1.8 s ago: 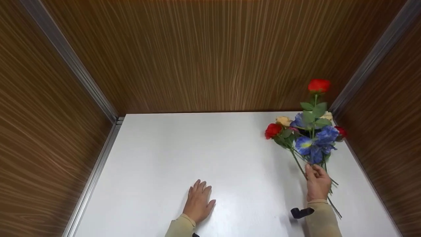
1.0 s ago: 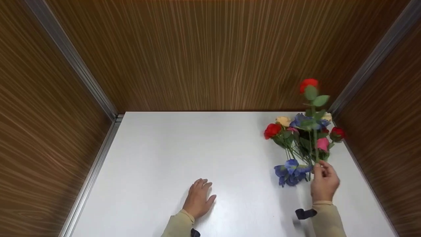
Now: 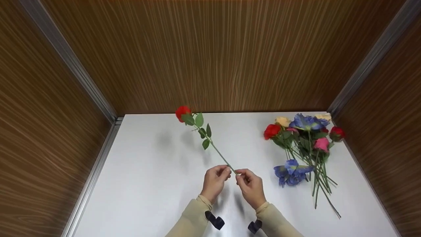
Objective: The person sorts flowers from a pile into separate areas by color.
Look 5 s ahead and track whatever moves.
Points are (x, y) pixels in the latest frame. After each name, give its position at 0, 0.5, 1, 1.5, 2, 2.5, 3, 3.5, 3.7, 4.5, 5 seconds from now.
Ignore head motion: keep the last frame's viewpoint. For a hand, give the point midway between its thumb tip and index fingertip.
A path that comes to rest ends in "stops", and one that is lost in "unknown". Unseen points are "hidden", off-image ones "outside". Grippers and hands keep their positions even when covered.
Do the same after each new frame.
red rose: (206, 136) (205, 138) (205, 139) (186, 139) (147, 134) (131, 139) (125, 144) stops
blue iris: (292, 169) (292, 169) (292, 169) (292, 169) (292, 169) (292, 169) (292, 169) (287, 169) (285, 169) (281, 168) (279, 169)
left hand: (234, 165) (237, 169) (236, 169) (210, 166) (159, 162) (128, 167) (116, 175) (119, 176) (119, 176) (120, 174) (128, 168)
right hand: (240, 172) (237, 174) (237, 176) (262, 166) (296, 146) (302, 148) (301, 153) (298, 157) (296, 158) (289, 154) (284, 153)

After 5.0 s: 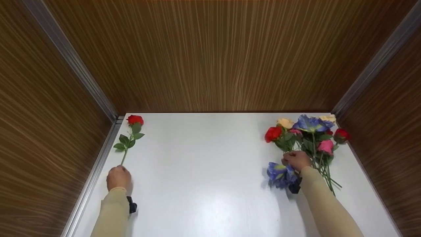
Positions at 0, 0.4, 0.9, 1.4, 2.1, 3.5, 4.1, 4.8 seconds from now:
blue iris: (282, 172) (282, 171) (276, 142) (256, 149) (254, 154) (165, 144) stops
left hand: (129, 168) (150, 159) (181, 155) (227, 174) (235, 188) (166, 172) stops
right hand: (287, 155) (289, 149) (283, 142) (251, 157) (245, 167) (311, 176) (308, 174) (304, 177)

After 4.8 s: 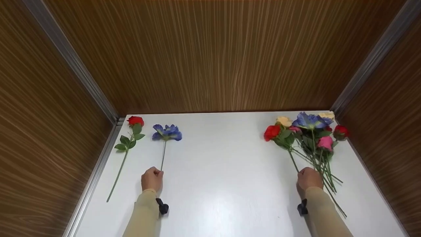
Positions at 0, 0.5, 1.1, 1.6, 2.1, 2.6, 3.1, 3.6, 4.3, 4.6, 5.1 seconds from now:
pale yellow rose: (285, 125) (286, 125) (291, 135) (297, 133) (288, 137) (305, 130) (294, 129) (289, 123) (264, 133) (248, 132) (233, 140)
red rose: (284, 143) (283, 142) (287, 134) (291, 131) (281, 136) (300, 122) (289, 120) (286, 126) (286, 132) stops
left hand: (166, 171) (166, 171) (166, 171) (167, 171) (167, 169) (169, 165) (190, 166) (242, 171) (252, 168) (251, 165) (246, 168)
right hand: (304, 173) (301, 170) (298, 168) (297, 164) (293, 163) (309, 161) (299, 157) (296, 156) (265, 166) (251, 173) (245, 178)

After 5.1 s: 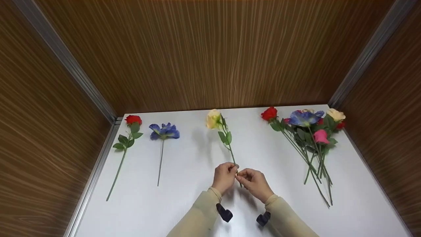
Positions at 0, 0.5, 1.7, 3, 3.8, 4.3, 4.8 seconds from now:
pale yellow rose: (227, 138) (227, 134) (206, 139) stops
red rose: (281, 129) (281, 129) (280, 128) (278, 128) (286, 107) (286, 111) (283, 140)
left hand: (241, 166) (230, 164) (211, 163) (212, 163) (208, 162) (218, 161) (245, 179)
right hand: (240, 176) (253, 170) (303, 153) (305, 153) (293, 143) (274, 146) (254, 167)

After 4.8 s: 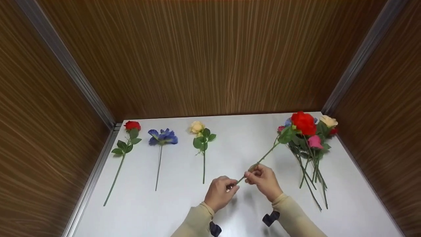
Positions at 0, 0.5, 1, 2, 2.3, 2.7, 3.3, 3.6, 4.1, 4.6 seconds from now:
red rose: (278, 143) (269, 148) (269, 148) (148, 132) (128, 142) (132, 149) stops
left hand: (242, 182) (243, 190) (241, 190) (144, 172) (123, 179) (118, 185) (121, 185) stops
right hand: (250, 171) (247, 180) (245, 181) (306, 184) (308, 185) (306, 184) (305, 183) (306, 183) (308, 177) (318, 173)

